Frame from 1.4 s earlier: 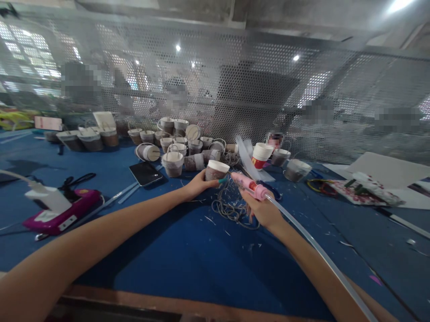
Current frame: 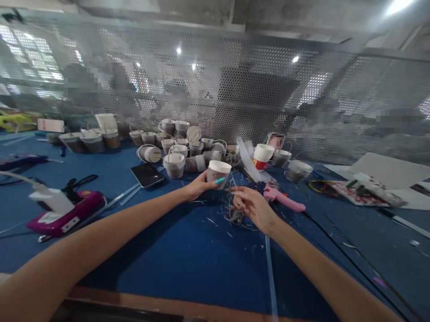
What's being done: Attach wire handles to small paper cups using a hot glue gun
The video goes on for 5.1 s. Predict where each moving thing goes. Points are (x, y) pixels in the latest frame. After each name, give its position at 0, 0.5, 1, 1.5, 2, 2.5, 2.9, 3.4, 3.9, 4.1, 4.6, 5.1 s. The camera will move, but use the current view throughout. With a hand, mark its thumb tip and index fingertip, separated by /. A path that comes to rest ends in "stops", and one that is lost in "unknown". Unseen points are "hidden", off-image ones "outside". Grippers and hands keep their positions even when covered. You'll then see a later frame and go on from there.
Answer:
twine-wrapped paper cup: (218, 174) (219, 175) (219, 176) (221, 178) (223, 178) (223, 179) (224, 179) (218, 174) (204, 165) (205, 165) (210, 172) (213, 173)
pink hot glue gun: (277, 195) (277, 195) (277, 195) (277, 195) (277, 195) (277, 195) (277, 195) (277, 195) (277, 195) (277, 195) (274, 194) (270, 171)
tangled length of twine: (235, 213) (238, 213) (238, 215) (238, 215) (238, 216) (238, 216) (238, 216) (230, 203) (231, 210) (232, 215) stops
left hand: (221, 182)/(221, 172) (221, 187)/(222, 176) (225, 191)/(222, 173) (219, 191)/(221, 174) (224, 195)/(222, 174) (225, 198)/(222, 174) (224, 195)/(223, 175) (223, 189)/(218, 172) (214, 177)/(206, 164) (209, 175)/(209, 166) (201, 177)/(218, 170) (215, 180)/(216, 172)
right hand: (236, 192)/(234, 191) (238, 187)/(235, 200) (233, 191)/(232, 204) (232, 191)/(231, 206) (230, 193)/(230, 208) (230, 194)/(228, 209) (229, 193)/(229, 210) (223, 213)/(227, 218) (231, 253)/(223, 257) (243, 238)/(237, 234) (278, 209)/(285, 196) (266, 177)/(269, 177)

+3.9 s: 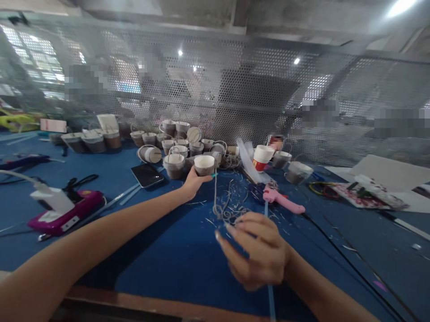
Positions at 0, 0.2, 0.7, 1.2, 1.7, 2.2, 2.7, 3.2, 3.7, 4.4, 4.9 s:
twine-wrapped paper cup: (204, 165) (205, 166) (210, 173) (213, 173) (217, 175) (217, 176) (216, 175) (216, 176) (215, 176) (216, 176) (218, 178)
pink hot glue gun: (276, 197) (276, 197) (274, 195) (270, 173) (253, 186) (252, 185) (254, 184) (257, 182) (261, 180) (286, 202) (286, 202)
left hand: (214, 178)/(206, 165) (209, 176)/(209, 166) (201, 178)/(218, 171) (214, 181)/(216, 173) (220, 187)/(220, 175) (221, 189)/(221, 176) (219, 188)/(220, 175) (219, 188)/(220, 175) (217, 186)/(220, 175) (214, 190)/(219, 175) (217, 193)/(221, 176)
right hand: (229, 254)/(221, 258) (242, 239)/(236, 235) (278, 210)/(285, 198) (266, 178)/(269, 178) (246, 194)/(244, 202) (246, 195)/(244, 204) (249, 194)/(248, 202) (251, 192)/(256, 205) (254, 189)/(256, 200) (266, 196)/(261, 177) (233, 192)/(232, 198)

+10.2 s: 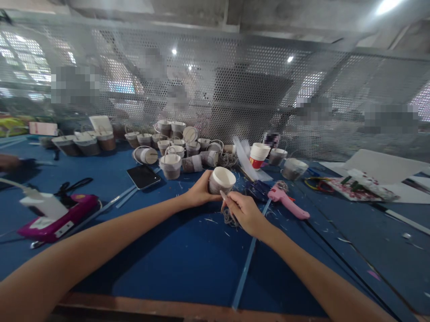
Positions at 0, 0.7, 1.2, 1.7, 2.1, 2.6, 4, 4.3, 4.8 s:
twine-wrapped paper cup: (222, 182) (206, 169) (206, 171) (212, 173) stops
pink hot glue gun: (282, 198) (282, 198) (278, 192) (273, 167) (251, 182) stops
tangled length of twine: (230, 216) (236, 205) (239, 211) stops
left hand: (224, 198)/(219, 175) (208, 182)/(209, 171) (201, 180)/(212, 170) (214, 184)/(216, 174) (221, 189)/(217, 172) (223, 190)/(217, 173) (220, 186)/(214, 172) stops
right hand: (225, 197)/(225, 211) (257, 191)/(259, 179) (273, 203)/(285, 196) (268, 175)/(273, 176) (241, 189)/(243, 197) (236, 193)/(242, 199) (240, 189)/(243, 195) (241, 188)/(245, 195) (240, 189)/(240, 193)

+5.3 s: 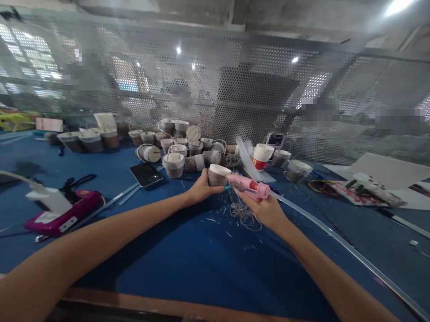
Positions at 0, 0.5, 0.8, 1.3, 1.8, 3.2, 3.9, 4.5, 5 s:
twine-wrapped paper cup: (218, 176) (219, 178) (219, 178) (219, 180) (212, 170) (217, 175) (219, 176) stops
pink hot glue gun: (250, 186) (249, 186) (248, 186) (251, 187) (291, 189) (297, 204) stops
left hand: (225, 188)/(216, 174) (226, 191)/(214, 176) (225, 191)/(214, 176) (224, 193)/(215, 175) (219, 182)/(212, 166) (224, 189)/(221, 176) stops
right hand: (241, 194)/(238, 198) (239, 192)/(241, 199) (238, 192)/(243, 201) (240, 191)/(243, 197) (290, 195)/(303, 185) (242, 186)/(238, 194) (239, 188)/(235, 195) (234, 192)/(231, 198) (234, 191)/(232, 199)

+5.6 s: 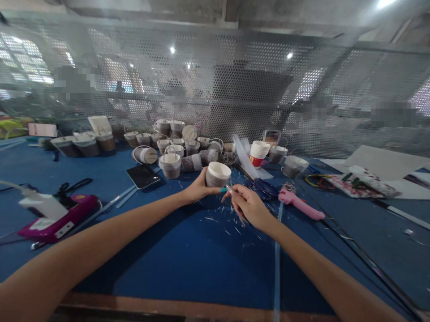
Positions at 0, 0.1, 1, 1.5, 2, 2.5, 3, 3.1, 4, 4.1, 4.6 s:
twine-wrapped paper cup: (218, 175) (218, 176) (219, 176) (220, 177) (209, 168) (210, 172) (211, 172) (213, 172) (215, 175) stops
pink hot glue gun: (292, 199) (292, 199) (292, 199) (292, 199) (292, 199) (285, 196) (286, 166) (277, 167) (250, 181) stops
left hand: (223, 190)/(218, 169) (221, 188)/(218, 170) (223, 190)/(218, 172) (224, 192)/(219, 173) (211, 177)/(210, 167) (209, 176)/(214, 170) (217, 181)/(217, 173) (219, 182)/(217, 173) (222, 189)/(215, 171) stops
right hand: (229, 190)/(227, 199) (230, 189)/(228, 198) (229, 190)/(228, 199) (230, 190)/(227, 200) (266, 175)/(259, 177) (275, 205)/(287, 191) (278, 172)/(279, 179) (275, 169)/(272, 180) (247, 187)/(245, 194) (247, 186)/(244, 193) (250, 185)/(242, 189)

